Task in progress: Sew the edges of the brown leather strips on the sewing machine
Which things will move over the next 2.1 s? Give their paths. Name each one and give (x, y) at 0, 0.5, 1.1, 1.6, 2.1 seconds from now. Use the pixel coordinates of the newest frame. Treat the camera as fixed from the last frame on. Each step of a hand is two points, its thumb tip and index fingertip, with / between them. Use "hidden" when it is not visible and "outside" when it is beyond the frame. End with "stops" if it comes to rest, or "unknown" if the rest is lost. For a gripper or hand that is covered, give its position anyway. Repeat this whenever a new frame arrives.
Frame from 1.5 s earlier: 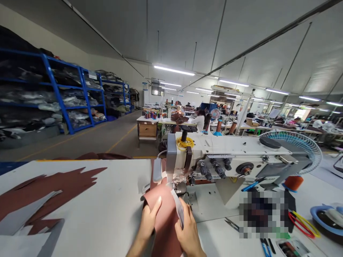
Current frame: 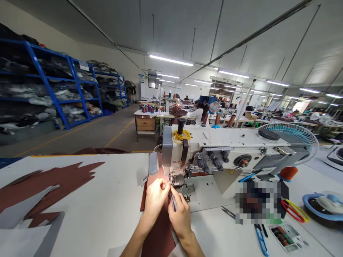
brown leather strip with grey lining: (161, 234) (165, 232) (167, 230) stops
left hand: (169, 181)/(165, 189) (171, 190)/(173, 190) (173, 187)/(176, 184) (173, 187)/(176, 185) (175, 193)/(178, 190)
right hand: (173, 201)/(170, 185) (173, 201)/(168, 187) (177, 197)/(173, 189) (178, 196)/(174, 188) (179, 192)/(176, 186)

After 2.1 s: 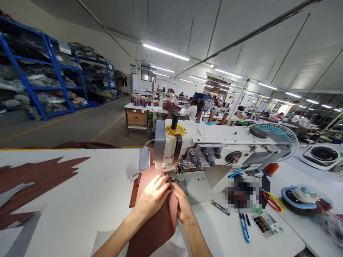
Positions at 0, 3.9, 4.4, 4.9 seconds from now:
brown leather strip with grey lining: (157, 224) (161, 215) (157, 209) (155, 207)
left hand: (167, 189)/(170, 186) (165, 199)/(169, 190) (161, 195)/(168, 189) (162, 197)/(168, 190)

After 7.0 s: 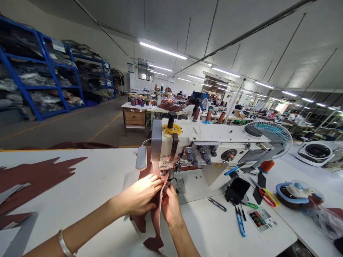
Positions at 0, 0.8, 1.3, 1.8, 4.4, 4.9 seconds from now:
brown leather strip with grey lining: (154, 196) (159, 197) (159, 194) (159, 190) (155, 183) (155, 183)
brown leather strip with grey lining: (13, 183) (13, 183) (13, 183) (13, 183) hidden (111, 256)
left hand: (156, 203)/(161, 194) (165, 197)/(161, 189) (164, 189)/(162, 188) (161, 188)/(165, 185) outside unknown

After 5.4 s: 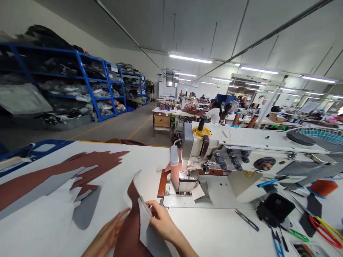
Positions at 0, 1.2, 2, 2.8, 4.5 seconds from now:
brown leather strip with grey lining: (137, 228) (186, 221) (187, 220) (186, 220) (183, 218)
right hand: (154, 221)/(145, 206) (185, 190)/(187, 175) (192, 191)/(190, 178) (196, 187)/(189, 178) (193, 189)/(190, 181)

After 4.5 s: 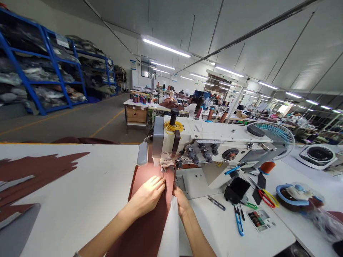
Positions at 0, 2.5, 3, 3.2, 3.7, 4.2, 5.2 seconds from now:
brown leather strip with grey lining: (152, 224) (148, 213) (149, 209) (149, 207) (148, 202) (148, 198) (149, 190)
left hand: (160, 187)/(167, 185) (162, 191)/(167, 185) (161, 192)/(167, 184) (160, 192)/(166, 185) (161, 195)/(166, 185) (161, 194)/(167, 185) (153, 194)/(157, 194)

